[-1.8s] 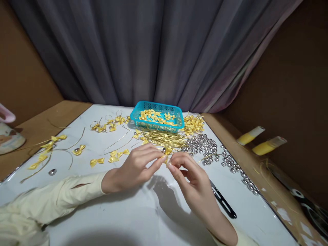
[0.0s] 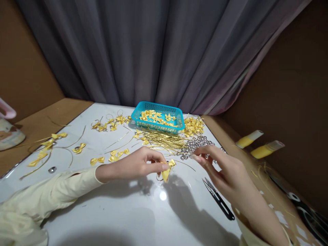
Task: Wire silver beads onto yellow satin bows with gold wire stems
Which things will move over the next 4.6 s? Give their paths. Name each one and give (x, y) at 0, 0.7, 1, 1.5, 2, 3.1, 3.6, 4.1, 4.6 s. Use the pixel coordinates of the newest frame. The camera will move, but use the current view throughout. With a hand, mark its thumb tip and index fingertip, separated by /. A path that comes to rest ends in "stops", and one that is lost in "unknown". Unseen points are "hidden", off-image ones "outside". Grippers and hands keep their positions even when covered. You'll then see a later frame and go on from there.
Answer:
yellow satin bow with silver bead and gold wire: (168, 169) (167, 176) (168, 177) (168, 180) (163, 186) (166, 190) (166, 188) (165, 188) (166, 194)
left hand: (170, 166)/(166, 178) (169, 172)/(166, 185) (169, 173)/(165, 184) (170, 178)/(164, 188) (168, 182)/(161, 189) (168, 187)/(160, 196) (168, 186)/(161, 194) (168, 186)/(163, 196) (170, 193)/(162, 201)
right hand: (192, 159)/(192, 162) (177, 182)/(176, 189) (177, 183)/(172, 192) (183, 174)/(181, 179) (168, 177)/(174, 191) (193, 158)/(200, 178) unknown

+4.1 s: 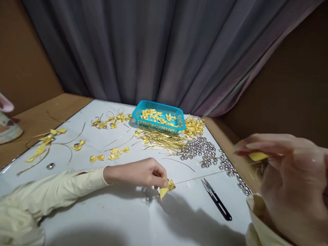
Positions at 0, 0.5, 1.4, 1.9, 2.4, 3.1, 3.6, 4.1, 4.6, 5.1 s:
yellow satin bow with silver bead and gold wire: (167, 188) (167, 194) (175, 192) (174, 195) (175, 192) (175, 179) (175, 178) stops
left hand: (169, 186)/(164, 196) (172, 193)/(163, 201) (173, 192)/(169, 197) (174, 192)/(167, 202) (173, 190)/(169, 198) (173, 177)/(170, 187) (173, 176)/(170, 186) (172, 174)/(169, 185) (170, 175)/(169, 183) (173, 174)/(170, 186)
right hand: (304, 147)/(262, 158) (175, 187)/(175, 202) (178, 184)/(182, 201) (177, 187)/(179, 203) (180, 182)/(183, 200) (184, 194)/(174, 194) (181, 192)/(172, 194) (180, 191)/(175, 197) (180, 192)/(171, 193) (180, 194)/(171, 197)

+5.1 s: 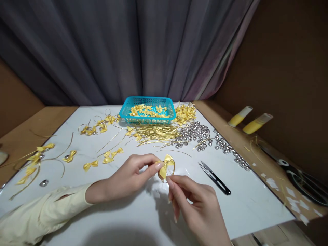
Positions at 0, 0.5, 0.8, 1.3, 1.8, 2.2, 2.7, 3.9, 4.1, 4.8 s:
left hand: (162, 164)/(161, 177) (159, 166)/(161, 175) (161, 166)/(162, 178) (162, 166)/(161, 179) (162, 166)/(159, 182) (160, 163)/(160, 178) (161, 164)/(160, 178) (159, 168)/(159, 182) stops
right hand: (170, 182)/(163, 187) (169, 183)/(163, 185) (172, 186)/(163, 185) (173, 187)/(162, 180) (170, 181)/(163, 185) (175, 181)/(169, 184) (174, 180)/(169, 191) (168, 187)/(158, 187) (168, 186)/(158, 186) (171, 189)/(159, 186)

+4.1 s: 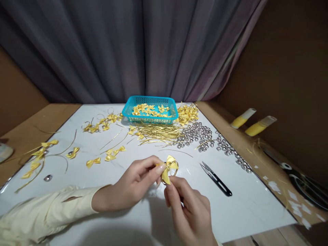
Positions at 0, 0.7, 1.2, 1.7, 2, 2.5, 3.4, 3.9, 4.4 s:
yellow satin bow with silver bead and gold wire: (169, 169) (169, 170) (168, 167) (171, 177) (171, 178) (170, 173) (171, 171) stops
sewing needle with yellow thread: hidden hidden (178, 177) (179, 174) (179, 173) (180, 170) (173, 178) stops
left hand: (163, 167)/(161, 182) (164, 166)/(161, 181) (163, 166)/(160, 179) (165, 179)/(164, 191) (168, 181)/(164, 190) (167, 174)/(166, 182) (169, 171)/(169, 181) stops
right hand: (171, 185)/(161, 185) (173, 188)/(162, 185) (187, 183)/(179, 184) (180, 177)/(178, 188) (179, 178)/(177, 187) (189, 175)/(182, 179) (181, 186)/(174, 195) stops

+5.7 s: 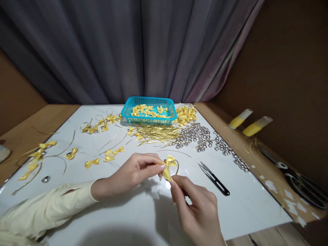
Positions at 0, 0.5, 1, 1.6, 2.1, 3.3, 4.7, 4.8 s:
right hand: (176, 183)/(168, 188) (175, 185)/(164, 185) (175, 190)/(164, 181) (175, 188)/(165, 178) (174, 188)/(165, 180) (165, 178)/(163, 189) (169, 191)/(158, 190) (169, 191)/(159, 187)

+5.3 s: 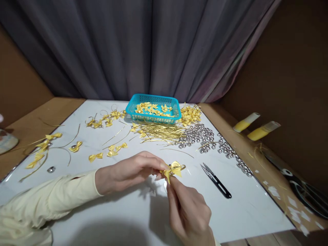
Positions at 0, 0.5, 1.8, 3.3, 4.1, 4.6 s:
left hand: (170, 170)/(166, 178) (168, 170)/(165, 178) (167, 174)/(161, 189) (169, 171)/(162, 184) (170, 169)/(164, 180) (170, 172)/(163, 184)
right hand: (174, 189)/(164, 181) (172, 188)/(163, 187) (177, 191)/(166, 190) (168, 188)/(163, 204) (170, 187)/(162, 193) (174, 182)/(167, 190)

